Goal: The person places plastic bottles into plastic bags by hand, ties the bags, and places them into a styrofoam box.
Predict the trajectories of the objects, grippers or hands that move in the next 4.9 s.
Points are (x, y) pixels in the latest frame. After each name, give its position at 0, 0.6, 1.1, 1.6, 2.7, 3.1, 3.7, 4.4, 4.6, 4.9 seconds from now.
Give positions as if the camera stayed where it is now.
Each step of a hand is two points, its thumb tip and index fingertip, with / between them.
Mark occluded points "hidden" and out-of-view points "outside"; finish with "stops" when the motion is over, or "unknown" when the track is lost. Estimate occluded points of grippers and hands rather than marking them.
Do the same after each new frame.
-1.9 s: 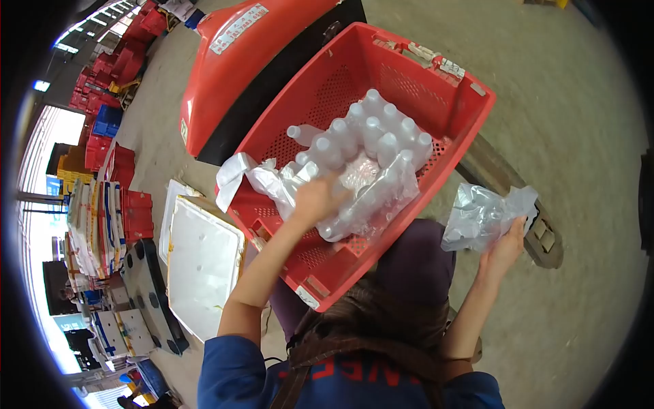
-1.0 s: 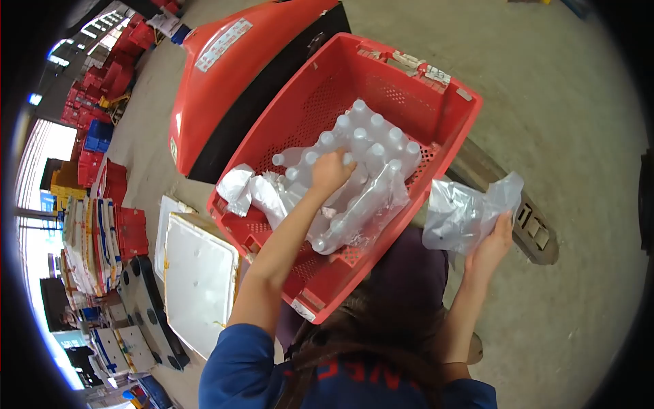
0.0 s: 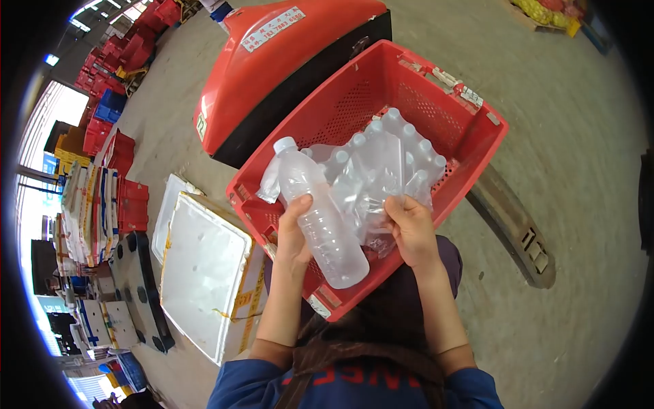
frosted plastic bottle: (321, 215) (312, 220) (227, 251) (360, 206) (388, 235) (400, 247) (375, 252) (391, 242) (408, 234) (478, 197)
clear plastic bag: (373, 189) (382, 210) (341, 201) (364, 211) (389, 238) (399, 247) (373, 253) (388, 243) (406, 234) (477, 199)
left hand: (304, 197)/(325, 184) (306, 213)/(317, 194) (226, 269)/(221, 206) (365, 247)/(362, 218) unknown
right hand: (390, 198)/(386, 209) (433, 202)/(440, 207) (370, 202)/(368, 190) (414, 206)/(412, 197) unknown

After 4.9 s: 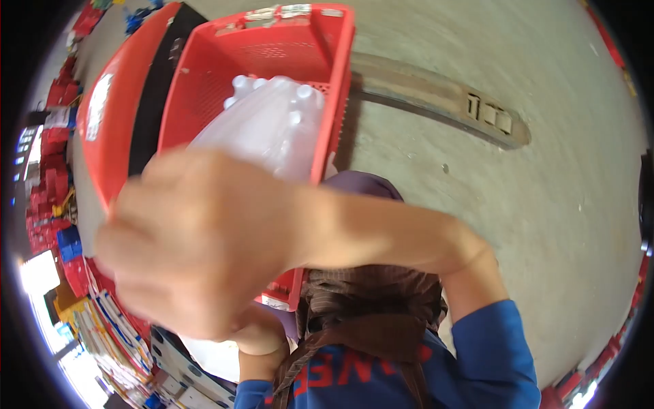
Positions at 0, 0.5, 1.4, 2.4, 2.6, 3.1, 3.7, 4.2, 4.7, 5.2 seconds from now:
frosted plastic bottle: (243, 128) (285, 164) (264, 268) (311, 247) (311, 228) (189, 304) hidden hidden hidden hidden
clear plastic bag: (243, 131) (288, 177) (272, 277) (312, 251) (313, 230) (194, 306) hidden hidden hidden hidden
frosted plastic bottle: (265, 162) (265, 162) (265, 162) (265, 162) (265, 162) (265, 162) (265, 162) (265, 162) (270, 158) (214, 167)
clear plastic bag: hidden hidden hidden hidden hidden hidden (207, 214) (207, 289) (376, 183) (353, 168)
bundle of clear plastic bags: (206, 209) (206, 209) (206, 209) (206, 209) (206, 209) (206, 209) (205, 211) (199, 213) (191, 216) (191, 216)
left hand: (172, 237)/(171, 197) (214, 227)/(232, 218) (208, 278)/(234, 221) (255, 194)/(265, 199) (287, 196)/(265, 192) (170, 305)/(176, 295) (211, 218)/(210, 212) (131, 273)/(138, 270) (270, 162)/(260, 146) (225, 171)/(208, 150)
right hand: (158, 278)/(165, 262) (331, 206)/(351, 197) (285, 288)/(272, 283) (350, 280)/(340, 242) (345, 288)/(346, 224) (231, 301)/(213, 258) (223, 258)/(218, 242) (183, 247)/(177, 231) (404, 161)/(403, 157) (374, 150)/(371, 143)

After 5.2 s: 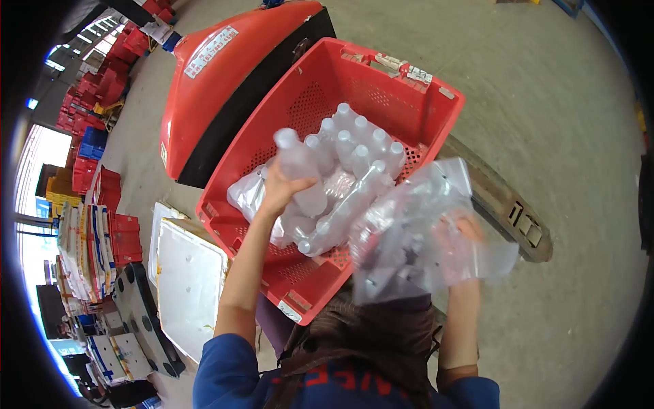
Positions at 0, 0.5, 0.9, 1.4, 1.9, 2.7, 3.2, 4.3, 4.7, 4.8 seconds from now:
frosted plastic bottle: (301, 174) (292, 235) (280, 230) (264, 236) (210, 293) (368, 231) (296, 243) (240, 282) (275, 251) (274, 256)
clear plastic bag: (424, 233) (332, 214) (333, 200) (339, 207) (305, 226) (375, 242) (301, 250) (251, 275) (284, 242) (284, 247)
left hand: (315, 184)/(304, 156) (311, 250)/(306, 210) (304, 246)/(286, 209) (256, 227)/(265, 210) (169, 327)/(171, 249) (319, 290)/(312, 249) (228, 284)/(221, 270) (225, 271)/(215, 260) (247, 212)/(265, 217) (247, 214)/(265, 223)
right hand: (445, 226)/(445, 220) (340, 235)/(331, 226) (343, 213)/(341, 217) (409, 205)/(410, 216) (333, 218)/(349, 203) (473, 228)/(471, 231) (422, 237)/(398, 220) (249, 244)/(246, 246) (262, 208)/(256, 203) (263, 214)/(258, 209)

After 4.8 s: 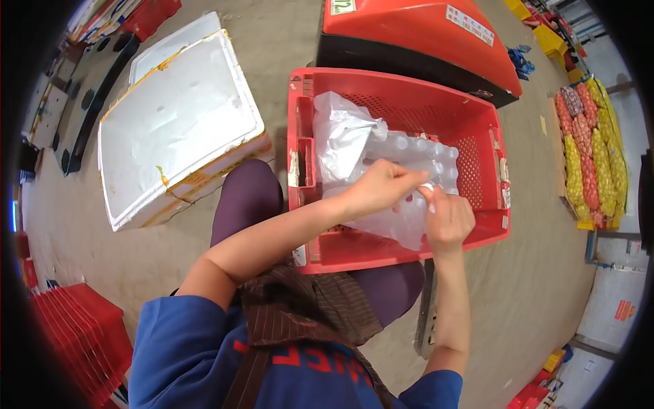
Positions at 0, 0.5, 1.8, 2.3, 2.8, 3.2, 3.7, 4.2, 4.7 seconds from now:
frosted plastic bottle: (378, 213) (374, 209) (379, 204) (406, 181) (196, 89) (215, 136) hidden hidden hidden
clear plastic bag: (386, 213) (372, 206) (379, 202) (416, 174) (197, 91) (215, 136) hidden hidden hidden
clear plastic bag: hidden hidden hidden hidden hidden hidden hidden (365, 123) (461, 277)
bundle of clear plastic bags: (342, 135) (342, 135) (342, 135) (342, 135) (342, 135) (342, 135) (342, 135) (345, 124) (328, 106)
left hand: (423, 176)/(416, 192) (355, 141)/(343, 150) (392, 146)/(393, 153) (409, 193)/(397, 133) (196, 125)/(184, 109) (210, 159)/(194, 139) (297, 95)/(299, 80) (360, 112)/(361, 112) (448, 225)/(445, 221)
right hand: (425, 187)/(439, 187) (415, 227)/(425, 234) (405, 210)/(412, 212) (411, 172)/(400, 162) (255, 142)/(293, 110) (258, 145)/(289, 108) (270, 141)/(299, 117) (350, 147)/(372, 134) (353, 154)/(373, 138)

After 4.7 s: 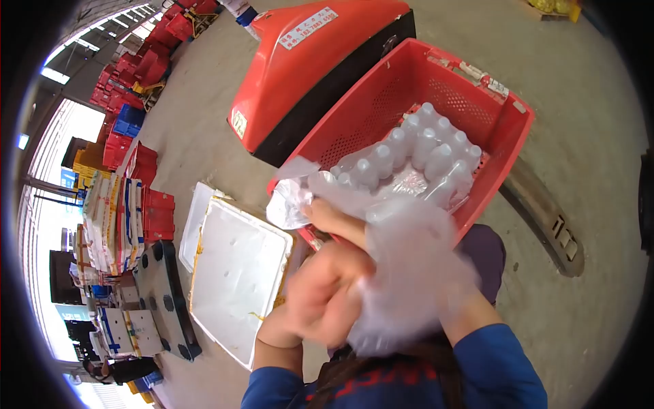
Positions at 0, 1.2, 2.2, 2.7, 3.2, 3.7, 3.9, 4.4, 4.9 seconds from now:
frosted plastic bottle: hidden (438, 167) (386, 148) (452, 227) (391, 213) (394, 248) (367, 241) (327, 245) (298, 244)
clear plastic bag: (409, 271) (537, 251) (539, 234) (510, 186) (446, 192) (431, 201) (415, 195) (423, 211) (383, 207)
bundle of clear plastic bags: (293, 199) (332, 183) stops
left hand: (338, 255)/(344, 249) (447, 158)/(439, 153) (375, 134)/(362, 119) (444, 204)/(453, 193) (369, 182)/(390, 175) (402, 281)/(398, 219) (388, 262)/(376, 200) (302, 229)/(332, 201) (280, 244)/(283, 206)
right hand: (334, 213)/(337, 188) (556, 249)/(552, 243) (543, 220)/(538, 217) (468, 188)/(473, 192) (473, 191)/(492, 211) (418, 196)/(409, 182) (416, 175)/(419, 169) (484, 172)/(484, 153) (425, 201)/(420, 203)

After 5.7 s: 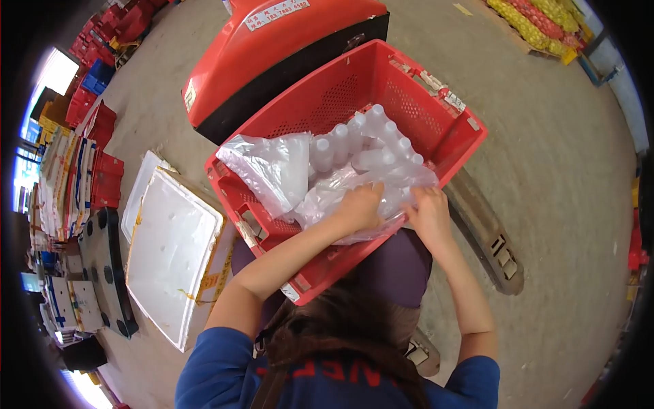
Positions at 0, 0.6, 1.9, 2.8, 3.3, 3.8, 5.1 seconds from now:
frosted plastic bottle: (353, 210) (350, 219) (400, 273) (377, 247) (373, 242) (391, 246) hidden
clear plastic bag: (358, 204) (354, 218) (409, 274) (378, 249) (376, 243) (392, 248) hidden
left hand: (379, 219)/(375, 189) (302, 243)/(302, 237) (449, 223)/(453, 231) (424, 291)/(415, 275) (417, 262)/(415, 257) (399, 259)/(382, 221) (191, 187)/(195, 186)
right hand: (408, 203)/(414, 191) (417, 203)/(431, 199) (442, 260)/(435, 247) (416, 283)/(420, 260) (421, 273)/(421, 267) (422, 286)/(433, 288) (343, 200)/(348, 194)

